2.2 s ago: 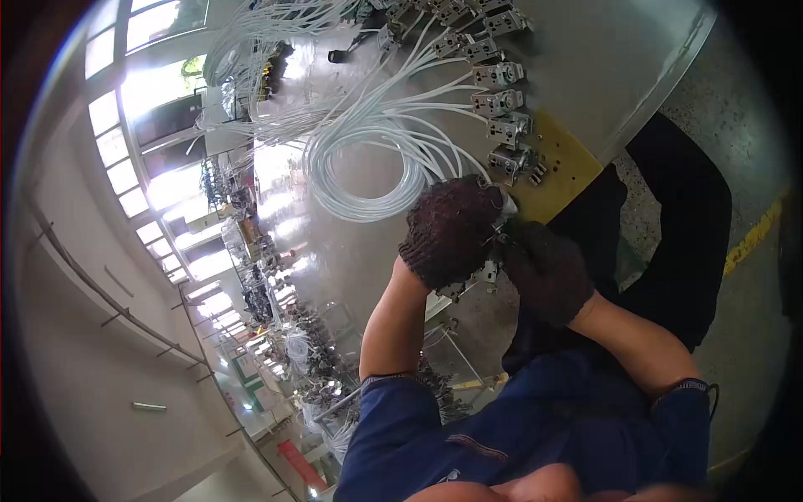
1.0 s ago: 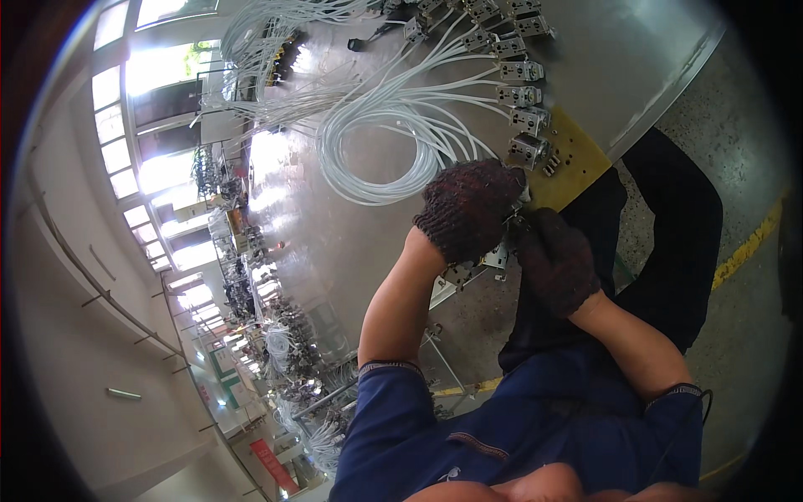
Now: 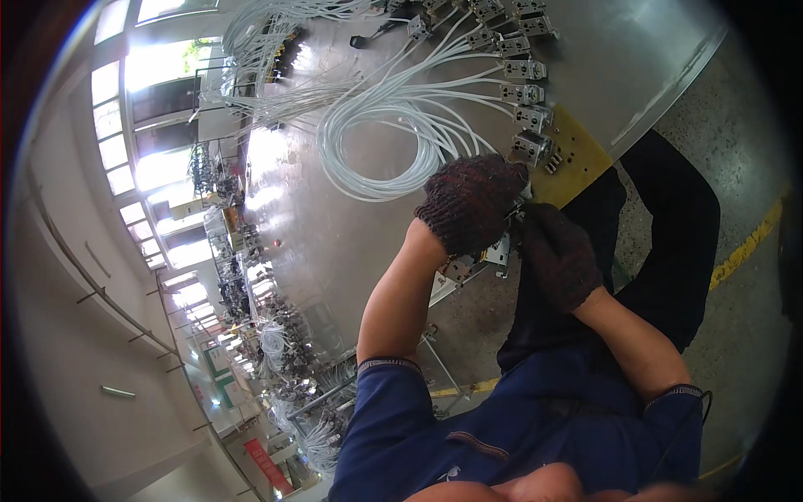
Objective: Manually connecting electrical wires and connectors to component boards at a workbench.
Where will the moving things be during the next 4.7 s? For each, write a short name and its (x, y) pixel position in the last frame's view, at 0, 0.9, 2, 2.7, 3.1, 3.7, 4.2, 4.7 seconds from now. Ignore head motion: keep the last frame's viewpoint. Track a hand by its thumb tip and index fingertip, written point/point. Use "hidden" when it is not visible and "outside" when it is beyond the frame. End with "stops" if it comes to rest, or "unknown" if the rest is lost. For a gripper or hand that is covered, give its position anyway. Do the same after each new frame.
left hand: (496, 216)/(510, 179) (503, 206)/(514, 171) (527, 199)/(531, 172) (526, 200)/(533, 169) (527, 198)/(532, 168) (524, 192)/(532, 168) (524, 194)/(534, 165) (525, 192)/(537, 163)
right hand: (525, 246)/(522, 221) (522, 238)/(518, 222) (543, 223)/(541, 205) (532, 215)/(529, 195) (537, 208)/(547, 196) (539, 208)/(542, 200) (535, 210)/(539, 204) (540, 204)/(544, 198)

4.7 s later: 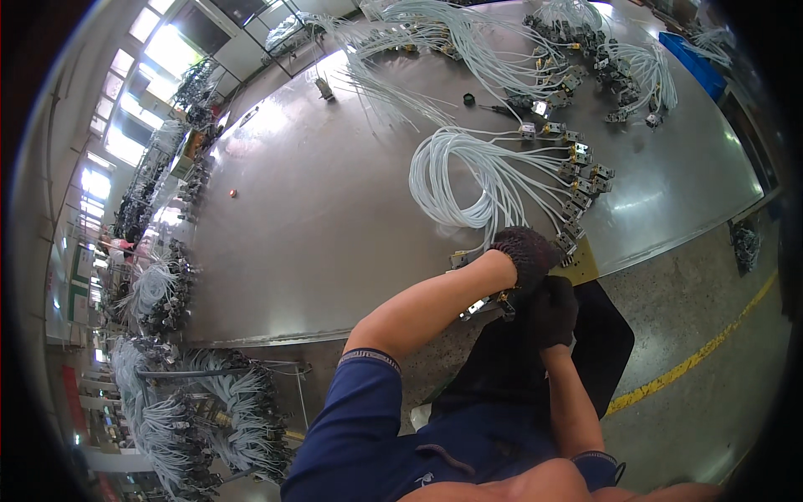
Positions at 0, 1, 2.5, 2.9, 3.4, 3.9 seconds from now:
left hand: (532, 273)/(546, 259) (522, 290)/(542, 261) (489, 288)/(501, 269) (515, 287)/(514, 264) (545, 264)/(540, 253) (530, 262)/(532, 246)
right hand: (540, 284)/(544, 282) (524, 299)/(524, 291) (542, 287)/(542, 271) (530, 296)/(530, 279) (516, 309)/(511, 289) (510, 306)/(509, 288)

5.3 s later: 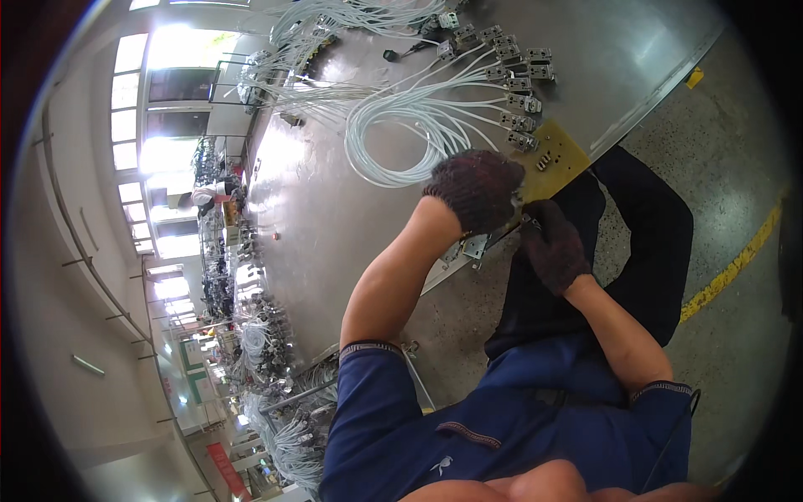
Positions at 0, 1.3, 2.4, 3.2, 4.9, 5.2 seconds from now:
left hand: (496, 211)/(503, 188) (506, 212)/(514, 182) (508, 210)/(517, 179) (515, 199)/(519, 176) (521, 208)/(520, 177) (518, 202)/(518, 180)
right hand: (531, 225)/(530, 208) (532, 216)/(529, 205) (521, 210)/(522, 197) (518, 207)/(521, 195) (522, 196)/(524, 196) (517, 197)/(534, 184)

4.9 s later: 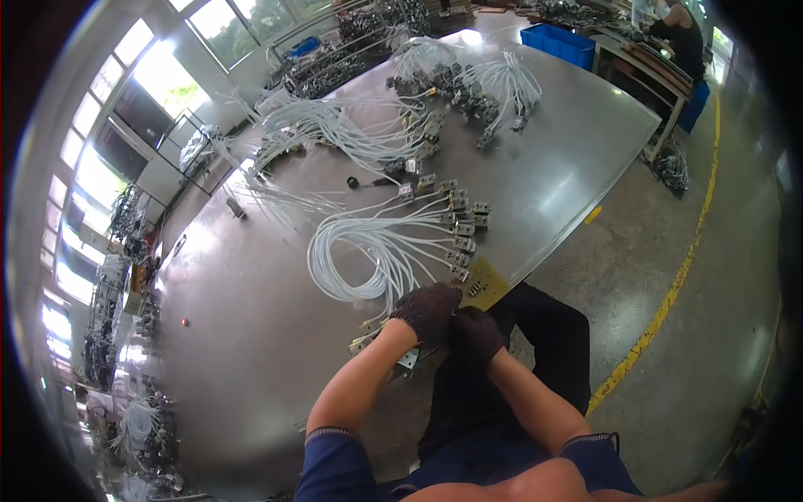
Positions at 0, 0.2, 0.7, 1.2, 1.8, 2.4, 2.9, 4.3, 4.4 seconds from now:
right hand: (451, 318)/(450, 319) (449, 317)/(461, 309) (449, 326)/(459, 313) (455, 319)/(466, 311) (456, 326)/(458, 314) (456, 326)/(461, 319) (456, 326)/(460, 317) (454, 331)/(453, 324) (454, 330)/(453, 322)

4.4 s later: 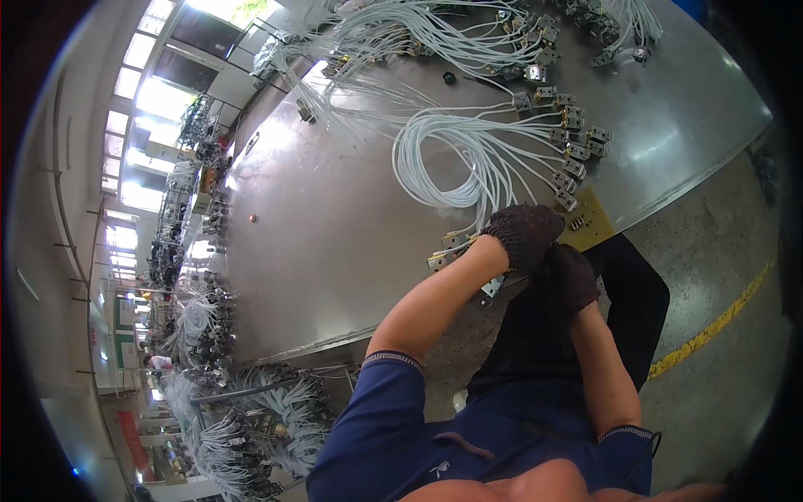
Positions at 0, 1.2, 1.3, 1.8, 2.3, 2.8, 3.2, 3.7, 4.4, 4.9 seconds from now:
metal connector block with white lead: hidden hidden hidden hidden hidden (543, 230) (551, 212) (563, 213) (564, 204) (576, 192)
left hand: (543, 264)/(552, 230) (541, 252)/(551, 228) (540, 253)/(551, 229) (541, 243)/(553, 228) (540, 244)/(553, 227) (541, 235)/(550, 220) (560, 221)/(559, 198) (567, 222)/(563, 197) (556, 224)/(556, 189) (538, 185)/(522, 154)
right hand: (543, 263)/(545, 254) (547, 255)/(554, 252) (547, 255)/(556, 251) (580, 273)/(583, 265) (602, 290)/(599, 292) (603, 295)/(605, 293) (608, 292)/(608, 296) (627, 270)/(619, 278) (560, 195)/(555, 185) (567, 169)/(565, 169)

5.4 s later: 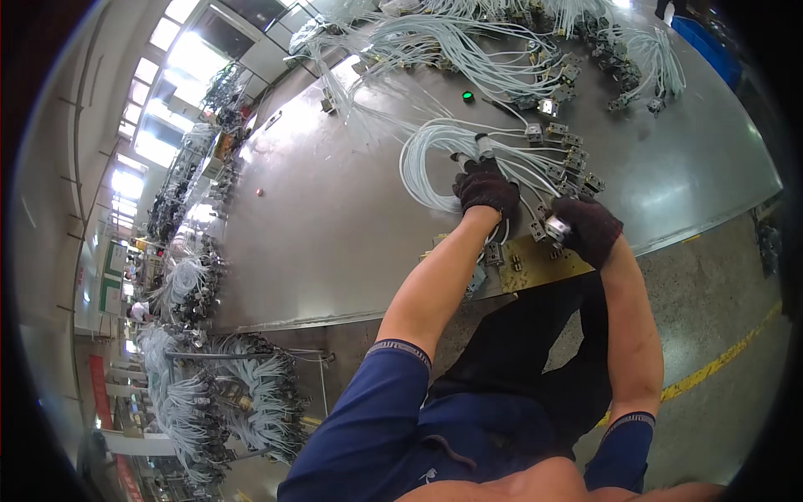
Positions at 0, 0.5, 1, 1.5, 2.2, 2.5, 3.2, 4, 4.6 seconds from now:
metal connector block with white lead: (557, 228) (616, 328) (630, 288) (641, 193) (570, 180) stops
coiled bundle of white cables with connectors: (477, 163) (478, 159) (474, 166) (466, 164) (454, 161) (474, 159) (471, 160) (473, 161) (479, 157)
left hand: (508, 189)/(479, 152) (500, 191)/(482, 151) (474, 199)/(472, 178) (435, 195)/(415, 173) (438, 174)/(425, 144) (449, 157)/(441, 134) (441, 162)/(441, 152) (439, 194)/(444, 186) (453, 189)/(458, 180)
right hand: (559, 207)/(556, 207) (613, 305)/(613, 297) (627, 259)/(630, 261) (648, 186)/(653, 183) (493, 179)/(491, 170) (482, 194)/(484, 179) (484, 189)/(480, 180) (475, 184)/(488, 190) (480, 198)/(482, 185)

